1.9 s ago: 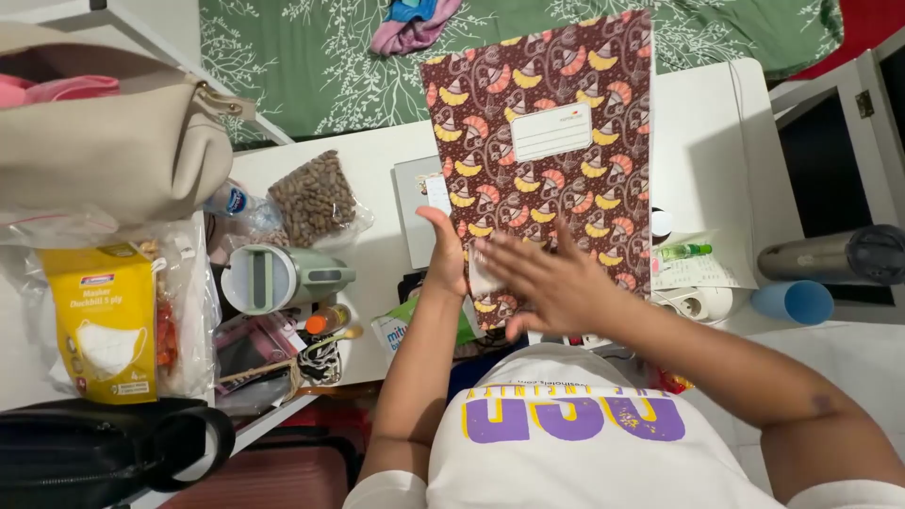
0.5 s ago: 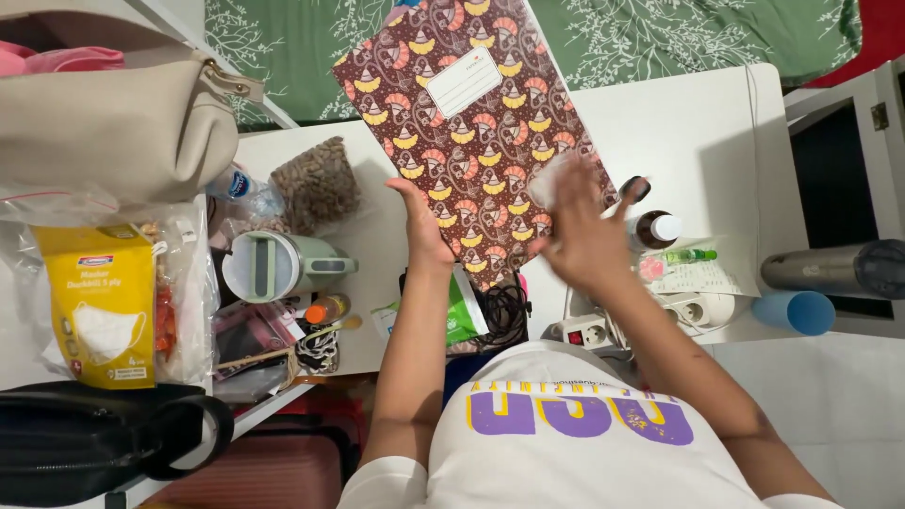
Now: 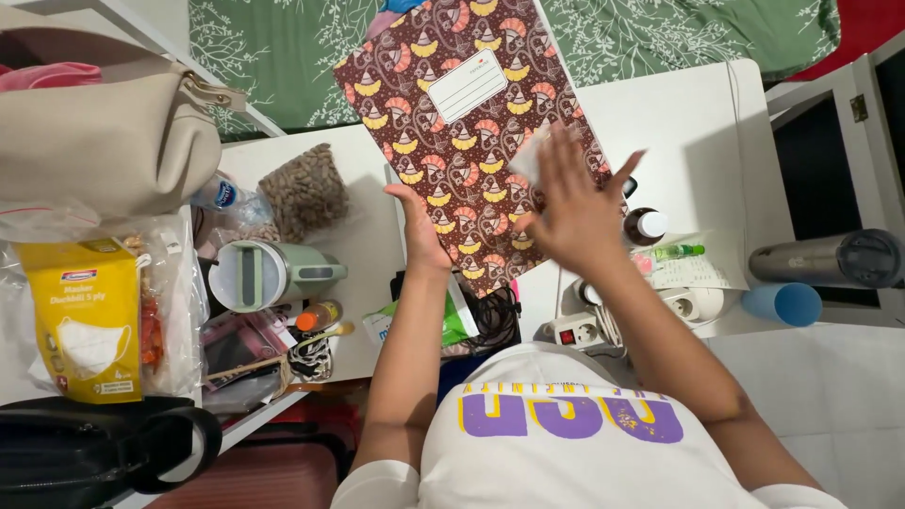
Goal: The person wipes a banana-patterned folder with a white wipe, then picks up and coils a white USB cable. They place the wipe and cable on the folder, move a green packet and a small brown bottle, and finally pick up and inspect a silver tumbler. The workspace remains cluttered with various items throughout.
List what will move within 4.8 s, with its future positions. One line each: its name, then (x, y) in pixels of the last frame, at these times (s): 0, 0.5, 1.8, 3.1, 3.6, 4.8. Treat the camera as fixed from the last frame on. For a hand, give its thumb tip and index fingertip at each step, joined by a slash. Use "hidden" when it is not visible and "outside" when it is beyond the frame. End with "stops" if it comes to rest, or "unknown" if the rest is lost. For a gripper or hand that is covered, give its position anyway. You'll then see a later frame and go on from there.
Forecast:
brown banana-patterned folder: (477, 134) (487, 122) (565, 187) (560, 196) (501, 145) (538, 145)
white wipe: (532, 156) (475, 252) (513, 300) (472, 102) (530, 246) (473, 275)
left hand: (387, 208)/(409, 191) (394, 191)/(415, 179) (441, 189)/(496, 172) (435, 182)/(480, 181) (396, 183)/(446, 168) (431, 173)/(446, 162)
right hand: (510, 214)/(538, 141) (475, 336)/(472, 249) (544, 381)/(511, 302) (481, 180)/(471, 77) (527, 319)/(527, 240) (474, 357)/(469, 274)

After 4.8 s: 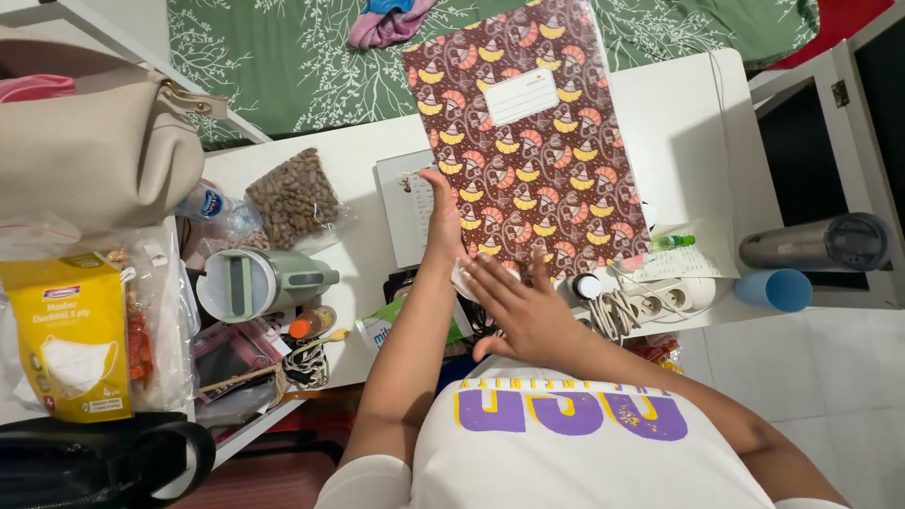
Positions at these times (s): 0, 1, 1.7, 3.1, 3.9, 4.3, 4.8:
brown banana-patterned folder: (527, 146) (519, 153) (522, 186) (486, 174) (500, 189) (511, 187) (512, 172)
white wipe: (467, 279) (522, 251) (404, 93) (510, 288) (539, 185) (553, 112) (548, 202)
left hand: (420, 178)/(435, 166) (396, 185)/(430, 177) (395, 217)/(438, 193) (383, 212)/(417, 194) (399, 203)/(451, 193) (410, 198)/(478, 179) (398, 212)/(429, 194)
right hand: (472, 361)/(463, 277) (520, 315)/(522, 240) (405, 157)/(398, 69) (523, 357)/(504, 283) (550, 255)/(534, 172) (546, 190)/(548, 93) (563, 271)/(542, 187)

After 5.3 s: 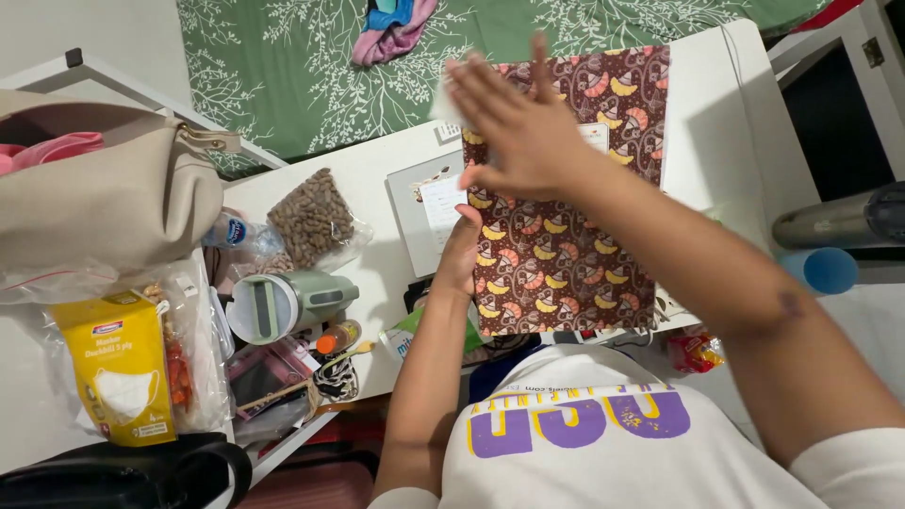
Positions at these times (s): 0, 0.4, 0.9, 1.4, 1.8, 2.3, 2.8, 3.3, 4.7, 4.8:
brown banana-patterned folder: (564, 195) (552, 180) (558, 185) (537, 156) (538, 181) (544, 183) (555, 193) (527, 143) (521, 124) (520, 126)
white wipe: (451, 99) (570, 64) (451, 150) (488, 232) (514, 133) (567, 182) (514, 194) (611, 257) (493, 236) (486, 248)
left hand: (461, 202)/(465, 182) (451, 196)/(491, 180) (425, 211)/(505, 190) (421, 217)/(456, 195) (428, 204)/(474, 176) (431, 205)/(487, 175) (454, 199)/(498, 184) (452, 179)/(480, 121) (422, 180)/(416, 153) (423, 188)/(426, 153)
right hand: (449, 193)/(440, 81) (551, 147)/(572, 41) (460, 245)/(445, 141) (508, 318)/(475, 236) (511, 215)/(500, 122) (579, 260)/(563, 168) (512, 280)/(505, 187) (612, 254)/(587, 199) (477, 331)/(491, 233) (477, 343)/(484, 247)

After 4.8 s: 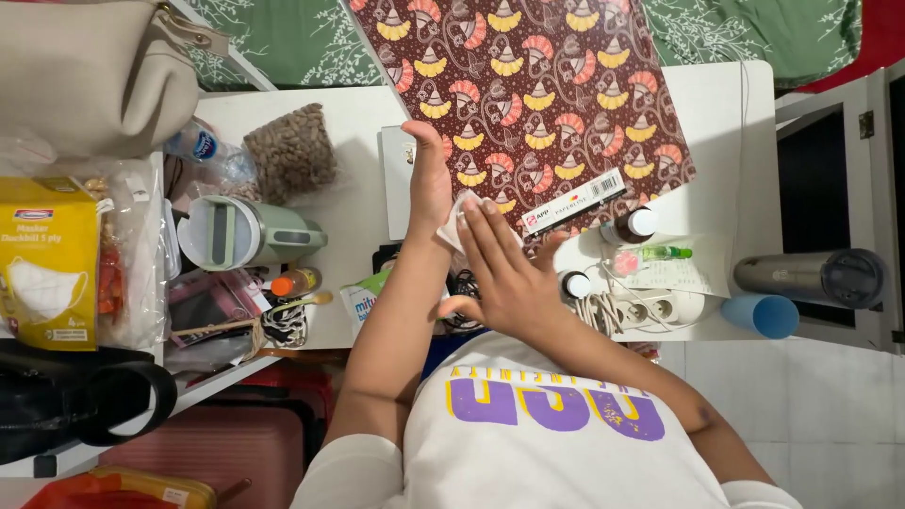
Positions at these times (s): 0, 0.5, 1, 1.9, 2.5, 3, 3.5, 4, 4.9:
brown banana-patterned folder: (523, 106) (518, 111) (522, 108) (576, 138) (554, 121) (518, 115) (578, 146) (545, 159) (551, 178)
white wipe: (460, 222) (656, 141) (510, 202) (455, 136) (441, 162) (600, 168) (483, 150) (476, 158) (552, 42)
left hand: (409, 146)/(420, 111) (389, 126)/(412, 118) (397, 140)/(423, 116) (434, 178)/(506, 173) (432, 178)/(483, 153) (411, 144)/(450, 116) (454, 190)/(486, 173) (416, 165)/(489, 149) (428, 180)/(457, 156)
right hand: (430, 317)/(458, 221) (605, 210)/(670, 132) (486, 293)/(510, 197) (452, 262)/(456, 123) (426, 293)/(434, 172) (561, 256)/(603, 153) (486, 252)/(481, 134) (479, 282)/(470, 147) (518, 162)/(557, 22)

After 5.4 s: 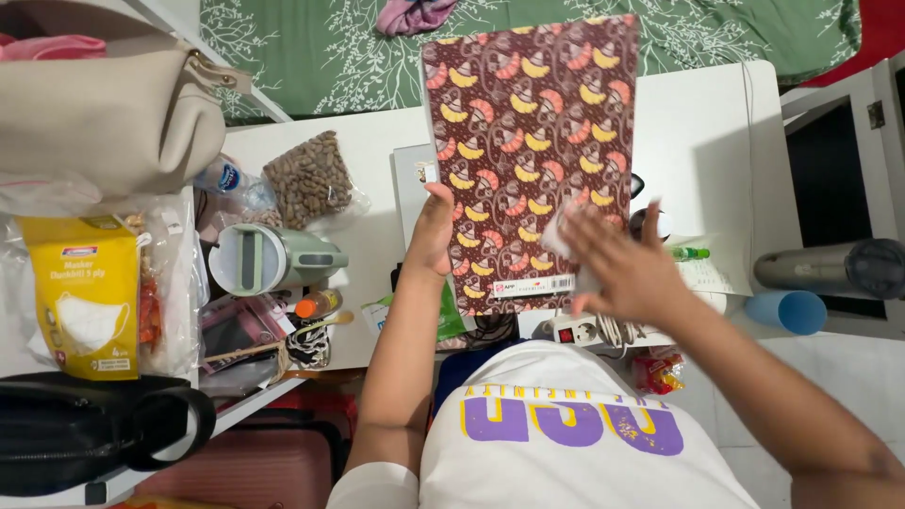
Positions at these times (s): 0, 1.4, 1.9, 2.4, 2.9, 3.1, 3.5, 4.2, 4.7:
brown banana-patterned folder: (534, 170) (555, 201) (589, 202) (563, 165) (509, 127) (505, 123) (514, 138) (563, 215) (522, 194)
white wipe: (560, 232) (547, 156) (524, 131) (483, 179) (555, 203) (609, 171) (514, 217) (617, 180) (535, 208)
left hand: (423, 193)/(454, 177) (456, 189)/(484, 181) (476, 197)/(529, 172) (430, 182)/(497, 172) (442, 145)/(440, 132) (427, 156)/(432, 141) (425, 170)/(452, 144) (502, 197)/(548, 187) (488, 196)/(528, 190)
right hand: (562, 314)/(552, 224) (550, 244)/(544, 146) (526, 222)/(519, 124) (469, 291)/(471, 186) (524, 281)/(548, 198) (567, 236)/(604, 162) (497, 305)/(507, 216) (652, 223)/(616, 189) (575, 261)/(550, 244)

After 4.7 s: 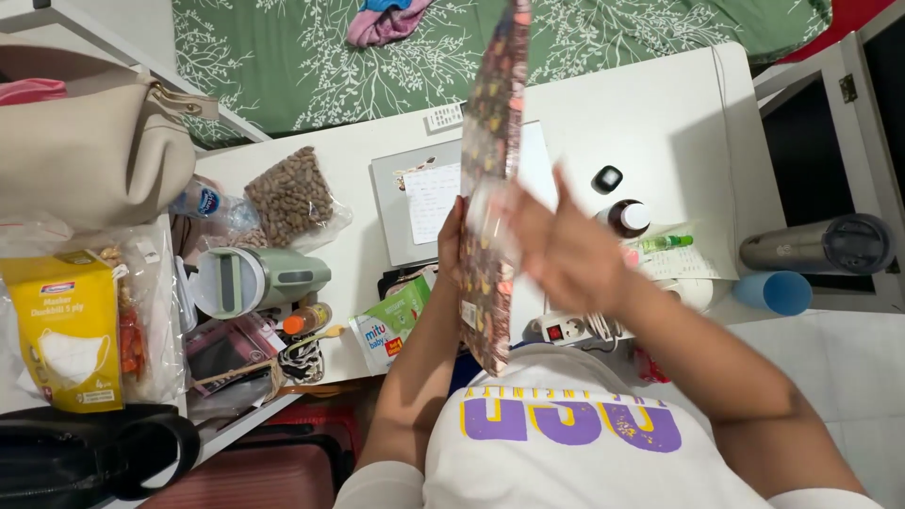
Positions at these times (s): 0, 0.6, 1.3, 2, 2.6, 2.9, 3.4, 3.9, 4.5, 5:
brown banana-patterned folder: (493, 198) (505, 229) (514, 228) (511, 182) (464, 190) (485, 205) (462, 151) (467, 167) (468, 186) (465, 187)
white wipe: (489, 215) (534, 43) (539, 106) (589, 176) (574, 251) (574, 246) (596, 136) (544, 139) (545, 165) (539, 166)
left hand: (460, 203)/(499, 194) (471, 215)/(518, 201) (469, 212)/(506, 204) (446, 198)/(449, 175) (364, 162)/(417, 148) (374, 212)/(387, 197) (350, 166)/(356, 153) (396, 185)/(380, 173) (406, 200)/(386, 189) (405, 204)/(384, 193)
right hand: (534, 265)/(506, 250) (573, 70)/(542, 28) (576, 155)/(549, 117) (587, 196)/(580, 215) (578, 256)/(570, 248) (591, 247)/(572, 241) (598, 118)/(592, 123) (531, 153)/(536, 140) (540, 172)/(547, 165) (537, 173)/(543, 166)

